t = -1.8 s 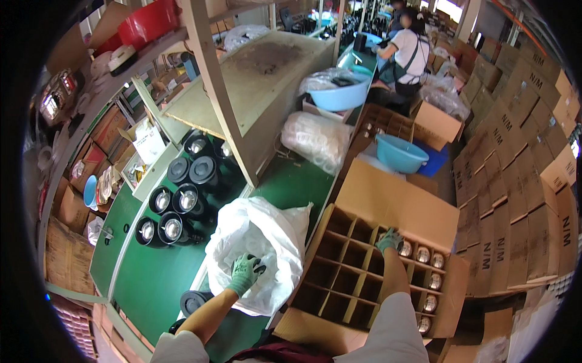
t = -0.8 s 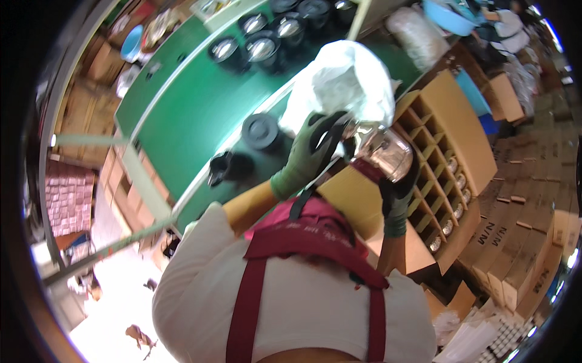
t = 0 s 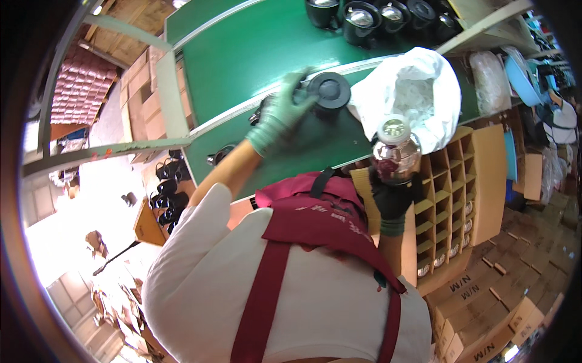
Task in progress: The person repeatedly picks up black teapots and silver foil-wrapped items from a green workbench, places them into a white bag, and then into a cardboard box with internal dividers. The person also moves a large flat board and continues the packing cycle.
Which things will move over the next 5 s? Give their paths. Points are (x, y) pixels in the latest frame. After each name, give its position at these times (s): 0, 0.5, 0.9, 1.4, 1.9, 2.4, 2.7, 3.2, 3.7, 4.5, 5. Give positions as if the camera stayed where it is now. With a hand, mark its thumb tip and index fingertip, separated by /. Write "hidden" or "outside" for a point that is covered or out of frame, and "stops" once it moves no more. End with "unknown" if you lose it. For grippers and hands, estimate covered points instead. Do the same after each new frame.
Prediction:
silver glass flask liner: (397, 154) (383, 156) (367, 103) (348, 54) (333, 22) stops
silver glass flask liner: (424, 270) (424, 270) (424, 270) (424, 270) (424, 270) (424, 270) (424, 270) (421, 268) (446, 236) (387, 156) (374, 141)
translucent white sealing ring: (394, 129) (361, 137) hidden hidden hidden hidden hidden hidden hidden hidden hidden
translucent white sealing ring: hidden hidden hidden hidden hidden hidden hidden hidden (420, 135) (361, 140) (379, 142)
black teapot shell: (270, 109) (264, 112) (337, 145) (321, 122) (334, 30) stops
black teapot shell: (225, 156) (225, 156) (225, 156) (225, 156) (240, 149) (282, 120) (314, 115) (300, 115) (288, 116) stops
left hand: (312, 99)/(307, 74) (246, 100)/(250, 94) (303, 136)/(314, 122) (276, 122)/(291, 92) (236, 151)/(220, 125) (268, 133)/(270, 98) (302, 132)/(306, 107) (389, 130)/(385, 121) (422, 134)/(427, 128) (345, 138)/(356, 120) (343, 156)/(346, 110)
right hand: (391, 174)/(396, 156) (379, 169)/(376, 146) (367, 155)/(368, 133) (371, 127)/(368, 101) (322, 45)/(324, 33) (431, 140)/(442, 136) (424, 264)/(428, 265) (408, 269)/(423, 273) (437, 251)/(438, 242) (373, 180)/(399, 175) (360, 164)/(375, 142)

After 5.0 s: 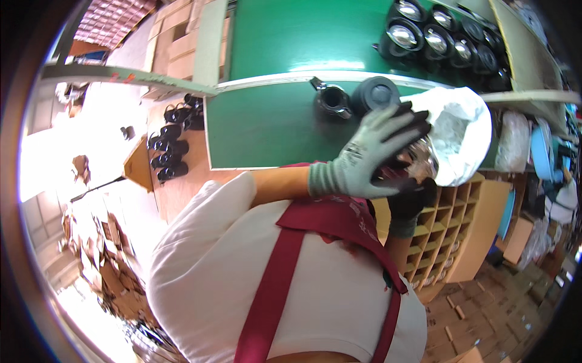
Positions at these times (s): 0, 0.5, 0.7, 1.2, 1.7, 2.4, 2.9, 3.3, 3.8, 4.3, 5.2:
silver glass flask liner: (416, 162) (418, 178) (410, 180) hidden hidden hidden hidden (348, 7) hidden hidden hidden
translucent white sealing ring: (410, 161) (430, 172) (397, 176) hidden hidden hidden hidden hidden hidden hidden hidden
black teapot shell: (332, 103) (326, 116) (321, 118) (373, 158) (366, 152) (326, 50) (378, 17) (374, 11) (374, 11) hidden hidden
left hand: (396, 167)/(421, 129) (325, 101)/(329, 95) (292, 95)/(294, 88) (341, 146)/(361, 114) (339, 141)/(362, 108) (296, 66)/(294, 52) (243, 144)/(242, 140) (257, 187)/(254, 183) (214, 252)/(215, 252) (153, 210)/(149, 214) (172, 167)/(159, 166)
right hand: (390, 175)/(411, 161) (405, 183)/(418, 169) (405, 183)/(417, 170) (392, 180)/(395, 161) (388, 166)/(390, 149) (354, 62)/(362, 32) (367, 17)/(367, 3) (300, 130)/(294, 119) (232, 176)/(226, 167) (191, 146)/(198, 133) (202, 109)/(203, 90)

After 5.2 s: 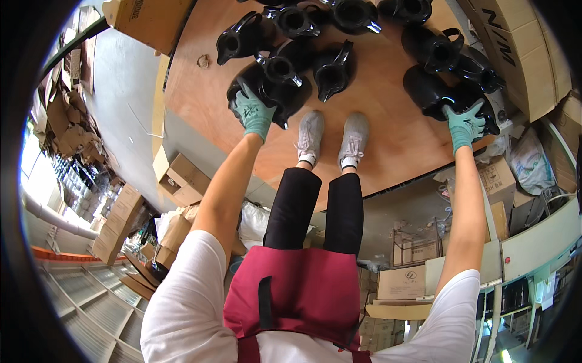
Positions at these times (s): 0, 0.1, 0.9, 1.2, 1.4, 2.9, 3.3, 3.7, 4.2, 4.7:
bunch of black teapot shells: (269, 91) (274, 92) (274, 139) (297, 213) (402, 314) (479, 315) stops
bunch of black teapot shells: (447, 91) (450, 93) (416, 141) (376, 268) (403, 307) (468, 290) (466, 302) (471, 301) stops
bunch of black teapot shells: (268, 27) (268, 27) (268, 27) (268, 27) (268, 27) (268, 27) (268, 27) (268, 27) (297, 13) (279, 32)
bunch of black teapot shells: (405, 23) (405, 23) (405, 23) (405, 23) (405, 23) (405, 23) (405, 23) (405, 23) (435, 28) (439, 51)
left hand: (277, 105)/(240, 80) (274, 104)/(241, 79) (263, 147)/(249, 123) (257, 234)/(251, 209) (346, 327)/(380, 327) (473, 329)/(480, 336) (475, 335)/(479, 335) (378, 234)/(387, 212) (302, 33)/(252, 19) (267, 42)/(245, 19)
right hand: (445, 107)/(482, 100) (451, 108)/(484, 101) (431, 164)/(448, 147) (372, 296)/(399, 286) (395, 326)/(412, 322) (467, 305)/(466, 302) (468, 317)/(469, 314) (441, 331)/(463, 322) (437, 39)/(469, 60) (468, 70)/(482, 50)

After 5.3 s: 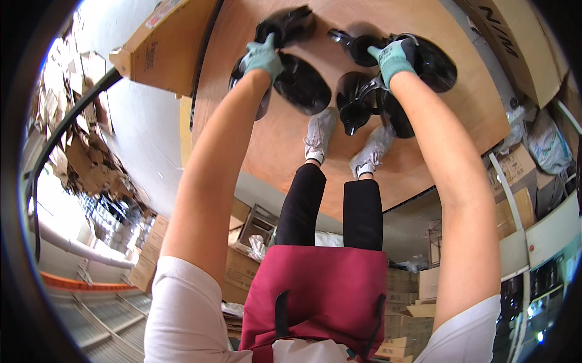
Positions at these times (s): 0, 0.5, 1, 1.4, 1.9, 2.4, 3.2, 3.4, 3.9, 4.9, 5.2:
bunch of black teapot shells: (282, 68) (252, 182) hidden (550, 267) (544, 272) stops
bunch of black teapot shells: (405, 73) (442, 279) (474, 314) (480, 312) (487, 300) (494, 296) stops
black teapot shell: (356, 102) (356, 102) (356, 102) (356, 102) (356, 102) (356, 102) (350, 85) (369, 136) (437, 302) (489, 306) (491, 299)
black teapot shell: hidden hidden hidden (478, 315) (483, 306) (484, 321) (348, 286) (337, 286) (410, 303) (475, 301) hidden
black teapot shell: hidden hidden (568, 243) (553, 248) (540, 259) stops
left hand: (283, 58)/(275, 37) (215, 198)/(196, 162) unknown
right hand: (393, 76)/(376, 50) (425, 299)/(453, 287) (460, 320)/(478, 312) (478, 314)/(486, 306) (477, 306)/(483, 301) (473, 320)/(486, 319) (365, 300)/(366, 292) (343, 302)/(344, 294) (401, 312)/(405, 305) (469, 307)/(473, 297) (461, 310)/(463, 306)

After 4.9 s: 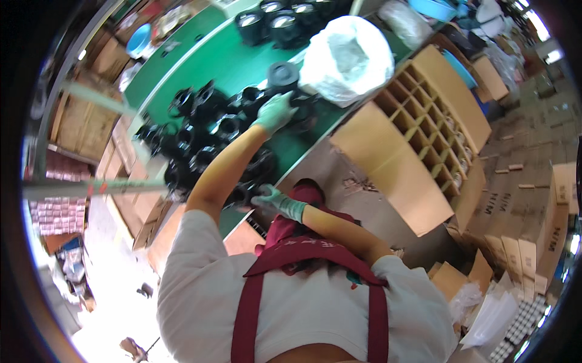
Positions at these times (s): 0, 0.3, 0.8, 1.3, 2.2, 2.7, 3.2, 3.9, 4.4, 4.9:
silver glass flask liner: hidden (447, 117) (447, 117) (447, 117) (454, 122) (423, 121) (391, 100) (357, 69) (342, 67) (344, 73)
translucent white sealing ring: hidden hidden hidden hidden hidden hidden (360, 65) (325, 47) (315, 56) (337, 63)
left hand: (295, 108)/(292, 94) (290, 108)/(287, 86) (371, 141)/(383, 126) (369, 133)/(373, 125) (341, 78)/(341, 75) (343, 82)/(344, 80) (366, 65)/(363, 64) (331, 60)/(321, 41) (317, 62)/(308, 48) (257, 80)/(248, 66)
right hand: (252, 201)/(252, 195) (351, 149)/(353, 142) (399, 167)/(404, 159) (443, 126)/(447, 125) (447, 123)/(462, 122) (416, 136)/(426, 126) (398, 111)/(394, 106) (367, 90)/(371, 76) (353, 77)/(349, 73) (362, 73)/(339, 76)

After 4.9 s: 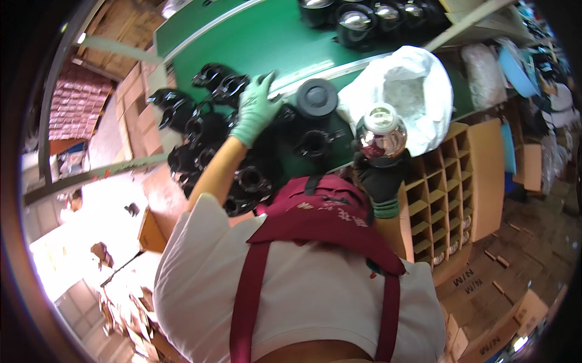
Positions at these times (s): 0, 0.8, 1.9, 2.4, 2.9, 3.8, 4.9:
silver glass flask liner: (381, 137) hidden (321, 21) (325, 24) stops
silver glass flask liner: (438, 258) (438, 258) (438, 258) (438, 258) (427, 254) (428, 185) (395, 141)
translucent white sealing ring: hidden hidden hidden hidden hidden (440, 171) (368, 111)
black teapot shell: (277, 118) (335, 131) (323, 26) (327, 30) stops
black teapot shell: (232, 90) (232, 90) (257, 92) (293, 95) (281, 102) stops
left hand: (282, 98)/(278, 76) (281, 106)/(301, 89) (253, 106)/(250, 86) (312, 101)/(316, 88) (388, 123)/(385, 114) (442, 167)/(447, 159) (377, 132)/(372, 91)
right hand: (400, 147)/(375, 132) (366, 144)/(359, 128) (311, 41)/(312, 27) (454, 201)/(462, 200) (425, 252)/(434, 257) (428, 209)/(436, 200) (391, 166)/(422, 145)

